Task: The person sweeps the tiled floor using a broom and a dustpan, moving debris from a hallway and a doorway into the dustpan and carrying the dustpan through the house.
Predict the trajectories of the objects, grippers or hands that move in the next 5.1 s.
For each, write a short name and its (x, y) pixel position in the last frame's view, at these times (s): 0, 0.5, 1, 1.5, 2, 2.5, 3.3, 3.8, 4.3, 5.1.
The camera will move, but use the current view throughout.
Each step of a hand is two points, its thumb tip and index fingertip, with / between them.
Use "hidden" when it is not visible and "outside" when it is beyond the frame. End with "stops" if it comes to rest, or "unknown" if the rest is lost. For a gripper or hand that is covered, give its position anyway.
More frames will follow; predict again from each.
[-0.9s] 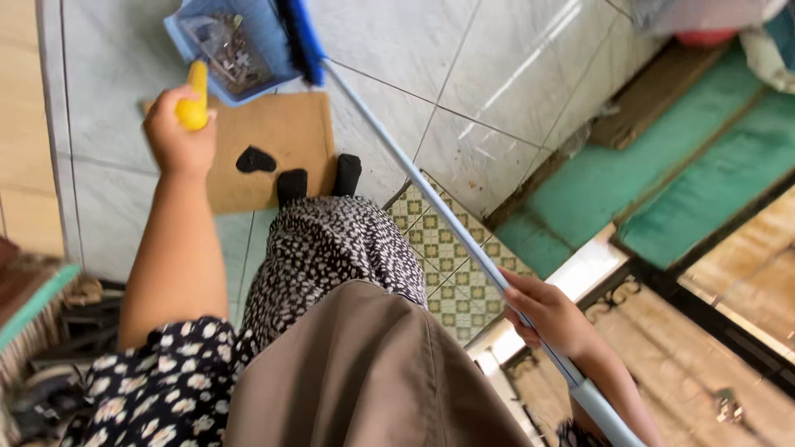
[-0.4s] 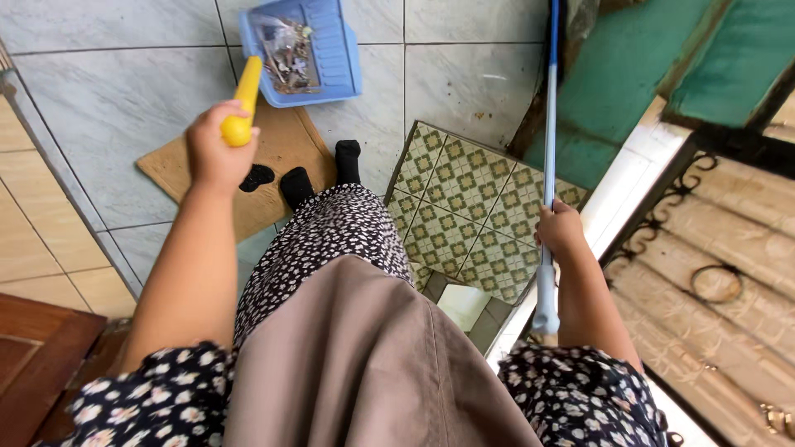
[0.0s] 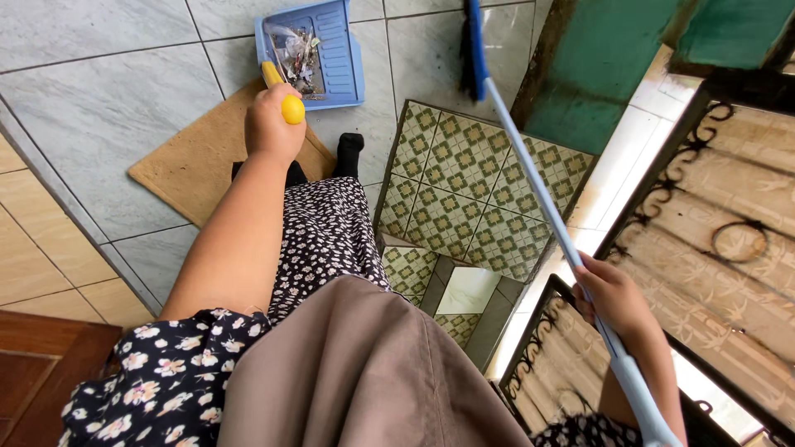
blue dustpan with yellow handle: (307, 60) (321, 61) (329, 66) (332, 63) (254, 70) (220, 89) (120, 118) (81, 154) (68, 220) (180, 396)
blue broom with long pale handle: (528, 174) (551, 173) (525, 162) (475, 179) (443, 157) (451, 225) (316, 129) (283, 44) (177, 166) (94, 364)
left hand: (299, 111)/(296, 94) (314, 117)/(311, 99) (329, 112)/(327, 98) (310, 116)/(307, 100) (248, 132)/(242, 119) (193, 177)/(166, 167) (127, 173)/(99, 172) (133, 190)/(112, 188) (134, 241)/(121, 251) (239, 385)/(249, 387)
right hand: (574, 263)/(568, 250) (582, 245)/(571, 233) (536, 224)/(531, 212) (557, 306)/(545, 282) (483, 244)/(472, 233) (517, 343)/(503, 326) (401, 185)/(392, 183) (361, 127)/(360, 104) (390, 246)/(380, 202) (81, 356)/(97, 357)

